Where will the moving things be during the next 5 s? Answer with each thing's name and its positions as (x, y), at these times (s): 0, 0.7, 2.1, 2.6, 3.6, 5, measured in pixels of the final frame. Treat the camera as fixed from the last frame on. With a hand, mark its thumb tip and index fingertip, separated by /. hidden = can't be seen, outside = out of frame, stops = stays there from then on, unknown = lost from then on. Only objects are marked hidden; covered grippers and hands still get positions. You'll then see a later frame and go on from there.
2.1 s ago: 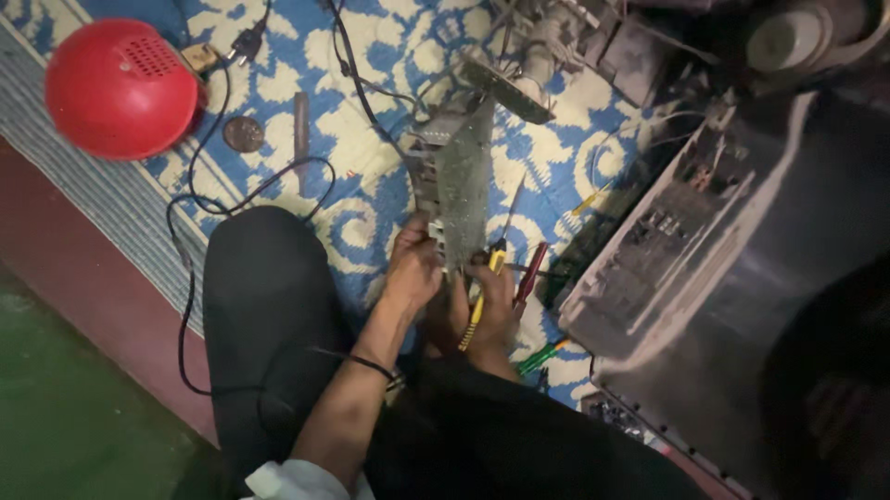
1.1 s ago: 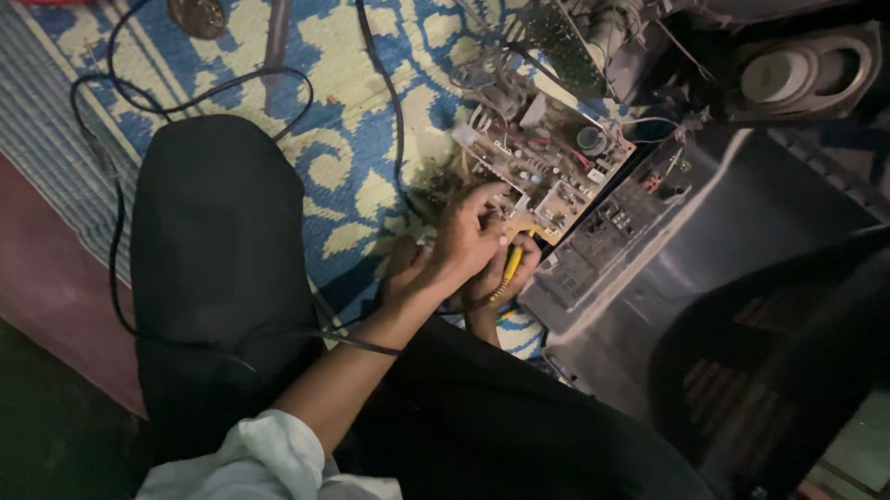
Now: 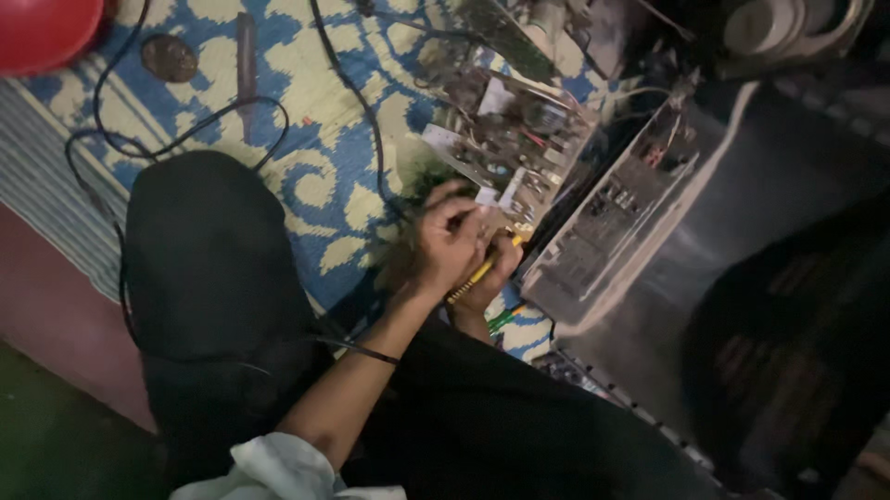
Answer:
large green circuit board: (510, 149) (464, 148) (398, 141) (396, 140) (375, 132) (381, 135)
yellow soldering iron: (498, 256) (476, 246) (431, 240) (547, 289) (446, 267) (432, 261)
left hand: (481, 212)/(477, 209) (440, 200)/(445, 195) (388, 207)/(392, 186) (375, 196)/(383, 170) (354, 174)/(360, 164) (364, 175)/(369, 165)
right hand: (465, 234)/(482, 221) (440, 247)/(458, 232) (398, 251)/(414, 232) (559, 297)/(542, 284) (458, 275)/(456, 267) (440, 273)/(440, 260)

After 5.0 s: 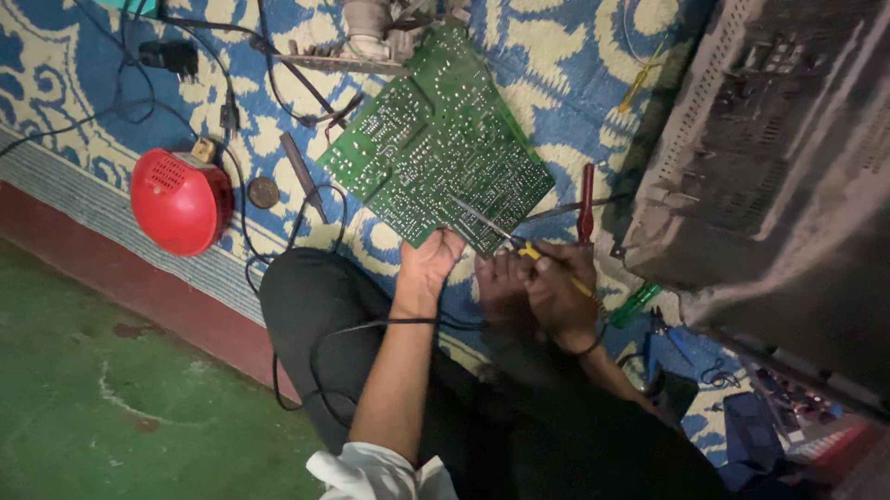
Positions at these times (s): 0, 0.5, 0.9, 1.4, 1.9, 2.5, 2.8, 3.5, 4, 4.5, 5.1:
left hand: (440, 194)/(442, 182) (440, 194)/(443, 182) (442, 194)/(445, 183) (442, 195)/(445, 184) (443, 195)/(444, 183) (440, 189)/(447, 181) (439, 186)/(459, 178) (439, 192)/(455, 182) (447, 194)/(453, 186) (447, 197)/(451, 188) (449, 201)/(450, 194)
right hand: (545, 262)/(539, 247) (546, 262)/(537, 253) (546, 262)/(538, 247) (543, 269)/(532, 250) (541, 259)/(524, 250) (543, 267)/(536, 247) (540, 272)/(541, 253) (546, 273)/(543, 254) (549, 264)/(543, 248) (543, 259)/(528, 266) (538, 281)/(536, 261)

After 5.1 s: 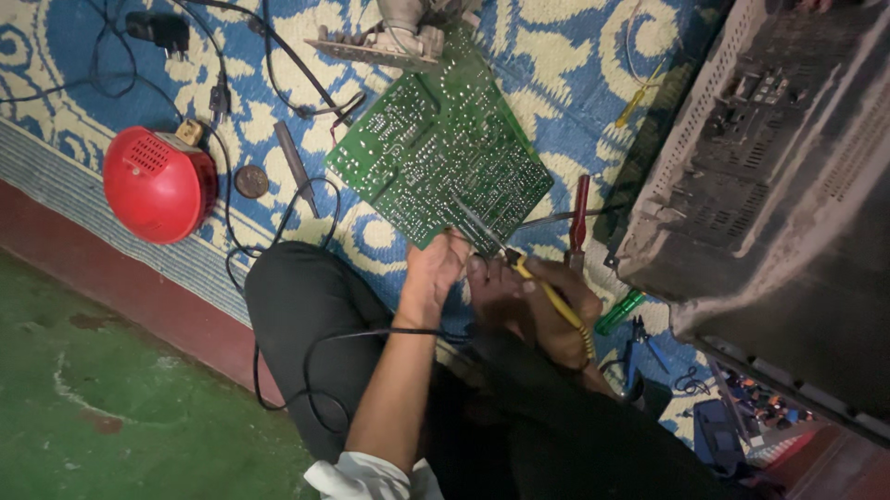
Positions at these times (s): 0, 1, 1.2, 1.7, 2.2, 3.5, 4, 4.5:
yellow soldering iron: (526, 271) (674, 266) (617, 192) (567, 265) (514, 274) stops
right hand: (533, 286)/(531, 266) (657, 279)/(668, 258) (614, 203)/(623, 182) (575, 268)/(568, 246) (518, 283)/(515, 263) stops

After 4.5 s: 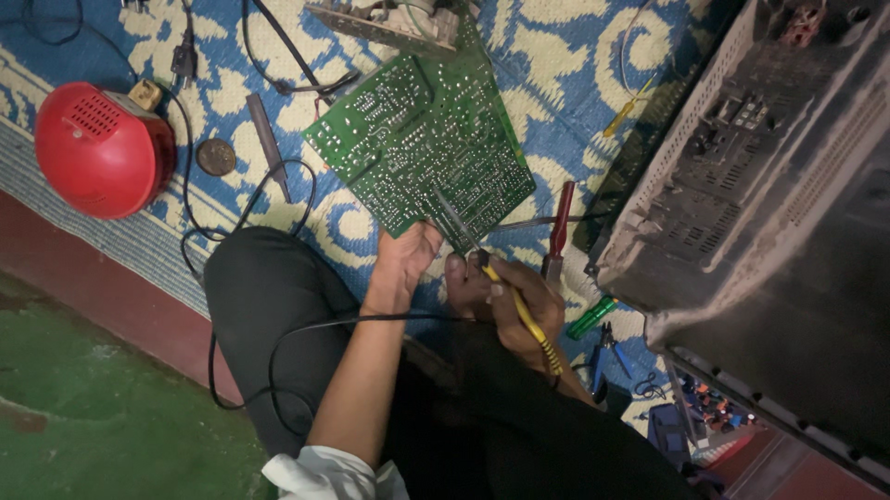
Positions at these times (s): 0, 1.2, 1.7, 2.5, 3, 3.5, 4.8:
large green circuit board: (426, 142) (425, 142) (425, 142) (424, 141) (428, 134) (452, 118) (406, 122)
yellow soldering iron: (494, 275) (492, 276) (492, 276) (499, 272) (588, 276) (584, 271) (496, 210)
left hand: (424, 192)/(423, 180) (423, 192)/(421, 182) (424, 190)/(428, 178) (420, 190)/(422, 180) (419, 187)/(428, 174) (434, 194)/(441, 182) (366, 192)/(367, 187)
right hand: (500, 282)/(497, 259) (497, 284)/(495, 262) (498, 281)/(497, 259) (508, 281)/(503, 259) (607, 282)/(590, 260) (611, 277)/(591, 252) (513, 207)/(496, 188)

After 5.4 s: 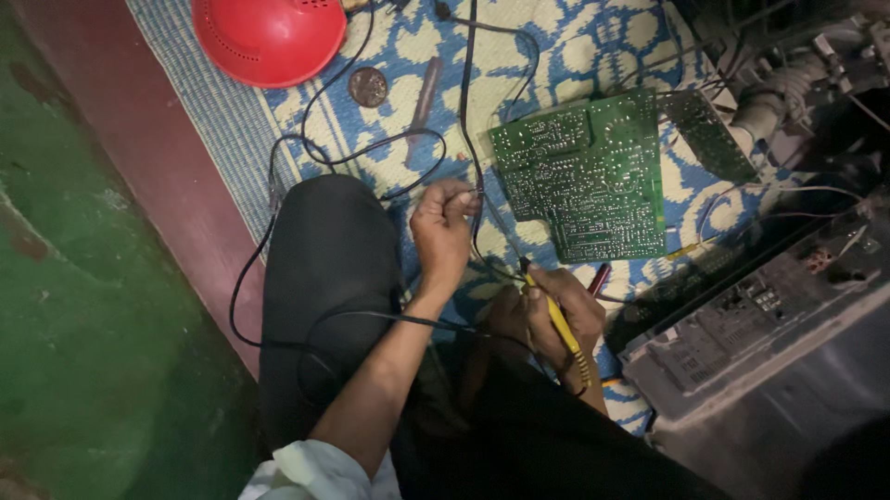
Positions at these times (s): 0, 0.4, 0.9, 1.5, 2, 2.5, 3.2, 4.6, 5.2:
yellow soldering iron: (535, 286) (532, 286) (528, 287) (527, 286) (536, 264) (457, 141) (452, 142) (513, 213) (506, 206)
small electronic component: (474, 199) (474, 197) (471, 196) (472, 198) (458, 200) (436, 205) (431, 199) (478, 232) (466, 214)
left hand: (462, 194)/(469, 190) (460, 197)/(467, 193) (458, 198)/(466, 194) (457, 198)/(467, 194) (455, 200)/(458, 200) (435, 205)/(433, 206) (431, 198)/(431, 197) (455, 221)/(465, 223) (455, 210)/(458, 206)
right hand: (536, 286)/(536, 267) (533, 288)/(534, 269) (531, 289)/(530, 268) (526, 286)/(526, 267) (538, 264)/(538, 246) (465, 136)/(452, 124) (463, 134)/(450, 126) (487, 224)/(500, 205) (491, 214)/(496, 194)

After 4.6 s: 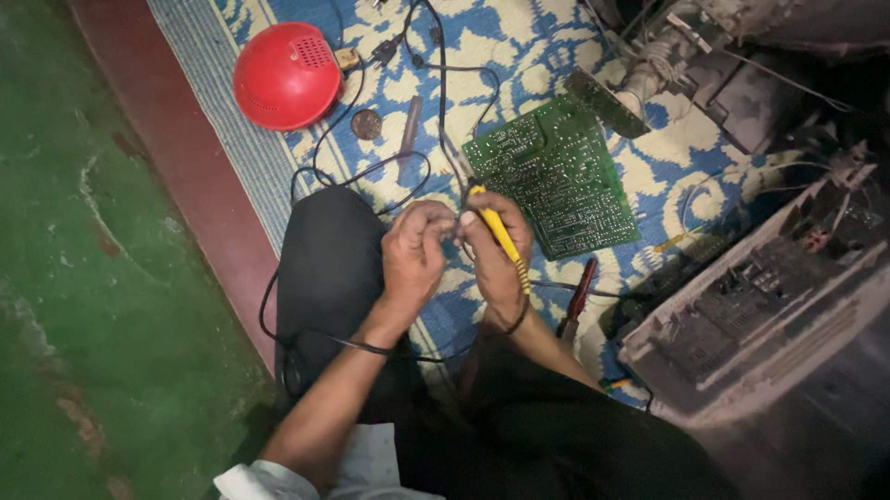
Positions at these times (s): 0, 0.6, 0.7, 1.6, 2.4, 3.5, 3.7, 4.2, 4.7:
yellow soldering iron: (485, 208) (482, 205) (480, 207) (476, 210) (532, 246) (604, 333) (615, 333) (605, 328) (513, 218)
left hand: (435, 218)/(443, 219) (441, 216)/(442, 211) (439, 217)/(440, 212) (434, 223)/(436, 217) (423, 222)/(424, 211) (496, 242)/(492, 217) (506, 235)/(489, 207) (495, 238)/(487, 210) (377, 151)/(385, 133)
right hand: (464, 220)/(473, 202) (468, 212)/(472, 196) (463, 218)/(471, 198) (455, 223)/(467, 203) (523, 259)/(515, 248) (628, 342)/(608, 321) (634, 335)/(613, 324) (625, 325)/(603, 324) (534, 217)/(511, 211)

